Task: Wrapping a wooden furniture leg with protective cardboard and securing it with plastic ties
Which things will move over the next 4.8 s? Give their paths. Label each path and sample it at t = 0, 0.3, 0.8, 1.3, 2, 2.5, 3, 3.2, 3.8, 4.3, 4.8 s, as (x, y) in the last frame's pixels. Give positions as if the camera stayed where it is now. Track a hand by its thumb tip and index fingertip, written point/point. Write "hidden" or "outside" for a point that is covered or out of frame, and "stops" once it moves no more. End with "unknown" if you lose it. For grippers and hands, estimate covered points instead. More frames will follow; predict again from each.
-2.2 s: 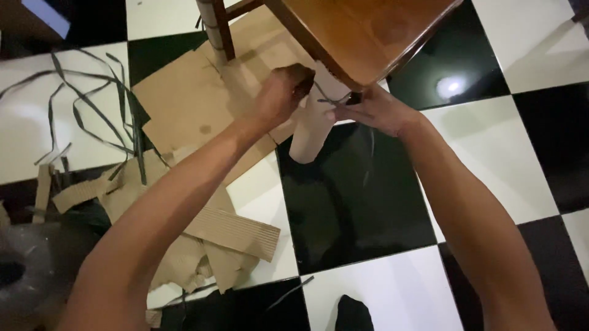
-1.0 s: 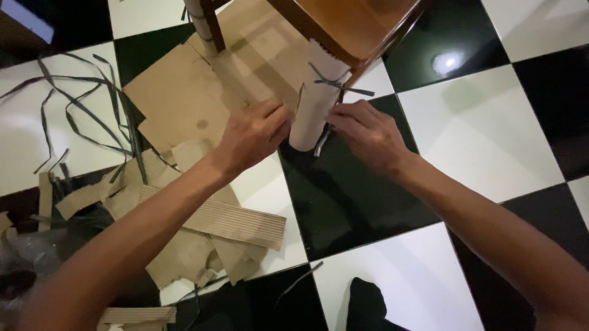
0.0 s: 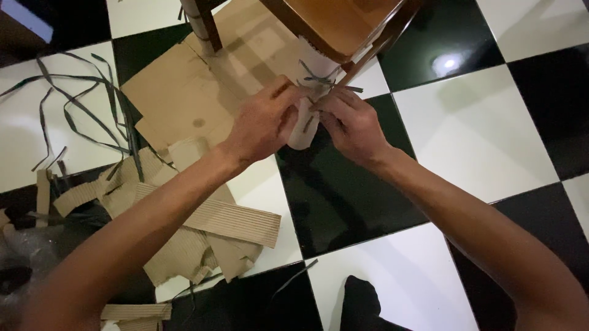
left hand: (301, 106)/(302, 103) (312, 103)/(305, 102) (297, 93)/(304, 100) (285, 79)/(294, 86) (301, 88)/(299, 84) (310, 89)/(304, 88) (306, 90)/(304, 90) (309, 93)/(311, 93) (311, 92)/(313, 98) (306, 96)/(310, 96) (308, 95)/(305, 95)
right hand: (319, 109)/(314, 106) (319, 109)/(319, 109) (319, 111)/(318, 112) (324, 118)/(320, 124) (328, 106)/(333, 101) (328, 97)/(325, 99) (323, 103)/(315, 109) (313, 109)/(306, 113) (313, 105)/(310, 114) (320, 104)/(312, 102) (324, 97)/(315, 99)

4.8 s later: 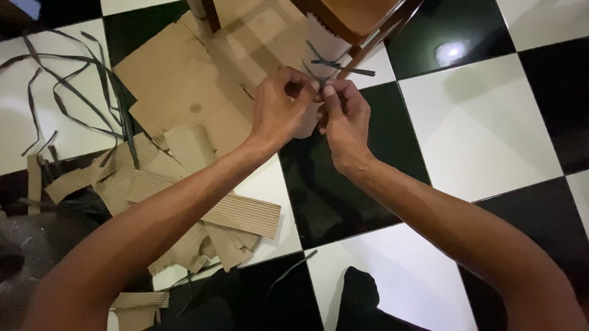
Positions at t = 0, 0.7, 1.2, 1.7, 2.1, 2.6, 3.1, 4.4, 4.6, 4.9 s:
black plastic tie: (322, 83) (322, 82) (321, 84) (321, 85) (322, 85) (308, 84) stops
black plastic tie: hidden hidden hidden hidden hidden hidden hidden (166, 136) (231, 136) (305, 137)
left hand: (313, 85)/(309, 85) (307, 88)/(310, 81) (307, 80)/(311, 77) (312, 89)/(318, 77) (311, 85)/(315, 84) (291, 85)/(298, 79) (105, 142)/(99, 143) (150, 144)/(155, 139) (276, 147)/(271, 144) (311, 144)/(296, 142)
right hand: (330, 88)/(320, 90) (326, 87)/(319, 93) (333, 94)/(324, 105) (325, 102)/(318, 112) (324, 104)/(317, 114) (315, 127)/(316, 125) (341, 154)/(343, 156) (273, 158)/(274, 147) (261, 127)/(274, 136) (310, 127)/(318, 150)

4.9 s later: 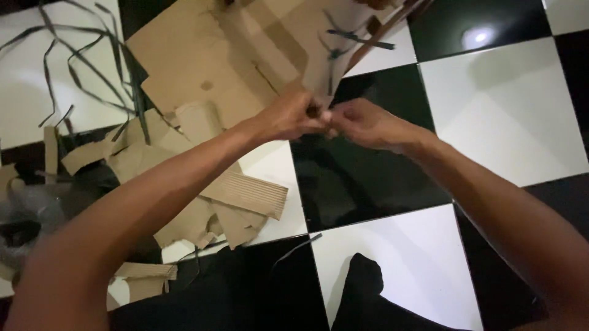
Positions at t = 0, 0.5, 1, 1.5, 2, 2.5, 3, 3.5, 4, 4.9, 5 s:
black plastic tie: (324, 118) (348, 44) (351, 47) (302, 66) (309, 76) (313, 80) (321, 77) (323, 77) (317, 70) (327, 75) (328, 74)
left hand: (330, 126)/(313, 123) (278, 37)/(276, 25) (297, 42)/(300, 45) (284, 82)/(280, 87) (298, 107)/(291, 111) (332, 103)/(314, 111) (313, 89)/(322, 78) (316, 79)/(314, 79) (313, 74)/(314, 75) (304, 58)/(302, 59) (306, 59)/(304, 60)
right hand: (330, 107)/(337, 133) (405, 46)/(396, 44) (362, 58)/(352, 44) (358, 93)/(344, 83) (338, 78)/(334, 78) (325, 79)/(323, 83) (330, 92)/(334, 91) (332, 87)/(334, 83) (330, 80)/(338, 87) (346, 91)/(351, 80) (338, 90)/(343, 75)

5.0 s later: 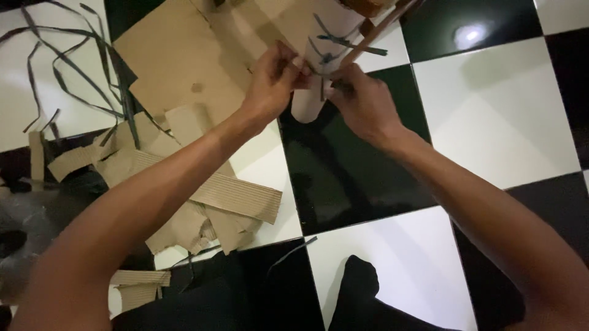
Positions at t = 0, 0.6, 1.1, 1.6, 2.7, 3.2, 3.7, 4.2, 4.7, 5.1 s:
black plastic tie: (322, 76) (324, 77) (320, 78) (321, 78) (325, 78) (328, 78) (326, 76) (324, 74) (334, 79) (334, 79)
left hand: (299, 61)/(297, 62) (310, 84)/(313, 78) (318, 77)/(319, 84) (320, 76)/(320, 87) (318, 85)/(314, 80) (322, 85)/(320, 81) (309, 75)/(310, 64) (321, 81)/(316, 79) (267, 69)/(264, 65) (96, 127)/(89, 127)
right hand: (333, 93)/(337, 77) (336, 91)/(332, 85) (322, 90)/(315, 98) (323, 85)/(318, 99) (334, 80)/(324, 90) (331, 82)/(324, 88) (340, 82)/(332, 89) (336, 91)/(333, 96) (323, 117)/(325, 112) (319, 170)/(319, 161)

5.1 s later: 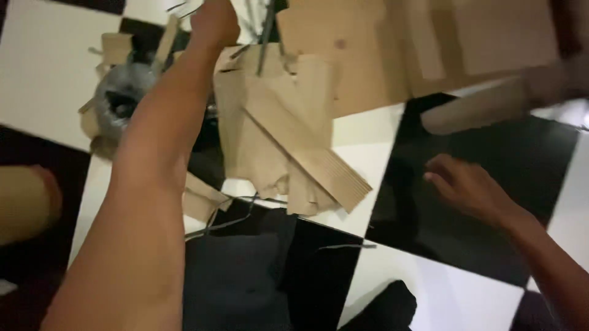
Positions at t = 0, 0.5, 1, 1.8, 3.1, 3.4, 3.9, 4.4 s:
black plastic tie: hidden hidden (214, 124) (474, 132) (494, 90) (478, 94) (487, 105) (471, 124)
left hand: (235, 32)/(228, 30) (211, 97)/(211, 85) (215, 119)/(212, 106) (500, 123)/(496, 125) (476, 89)/(471, 87) (455, 95)/(456, 93) (459, 112)/(454, 111) (440, 141)/(441, 134)
right hand: (431, 180)/(431, 170) (400, 169)/(399, 166) (410, 168)/(409, 162) (459, 159)/(448, 147) (541, 139)/(538, 120) (530, 139)/(520, 133) (500, 144)/(497, 144) (504, 133)/(503, 141)

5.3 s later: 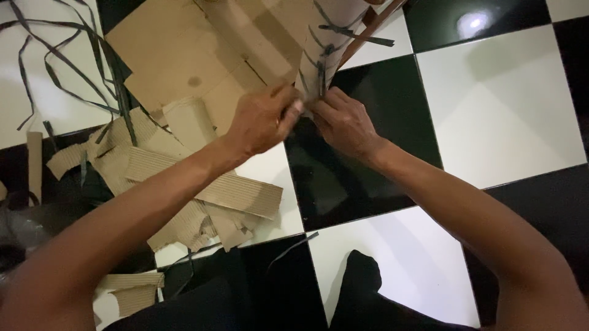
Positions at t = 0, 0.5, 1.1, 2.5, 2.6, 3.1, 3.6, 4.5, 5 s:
black plastic tie: (306, 103) (308, 99) (310, 94) (315, 86) (315, 84) (318, 84) (316, 94) stops
left hand: (299, 108)/(298, 103) (301, 100)/(303, 94) (313, 90)/(313, 103) (299, 83)/(299, 73) (300, 84)/(301, 76) (315, 82)/(303, 89) (314, 93)/(316, 85) (320, 93)/(314, 86) (316, 84)/(315, 86)
right hand: (308, 106)/(310, 108) (315, 96)/(316, 103) (320, 98)/(315, 103) (336, 90)/(337, 82) (330, 94)/(331, 85) (330, 88)/(329, 93) (320, 101)/(312, 109) (322, 94)/(324, 97) (320, 89)/(321, 102)

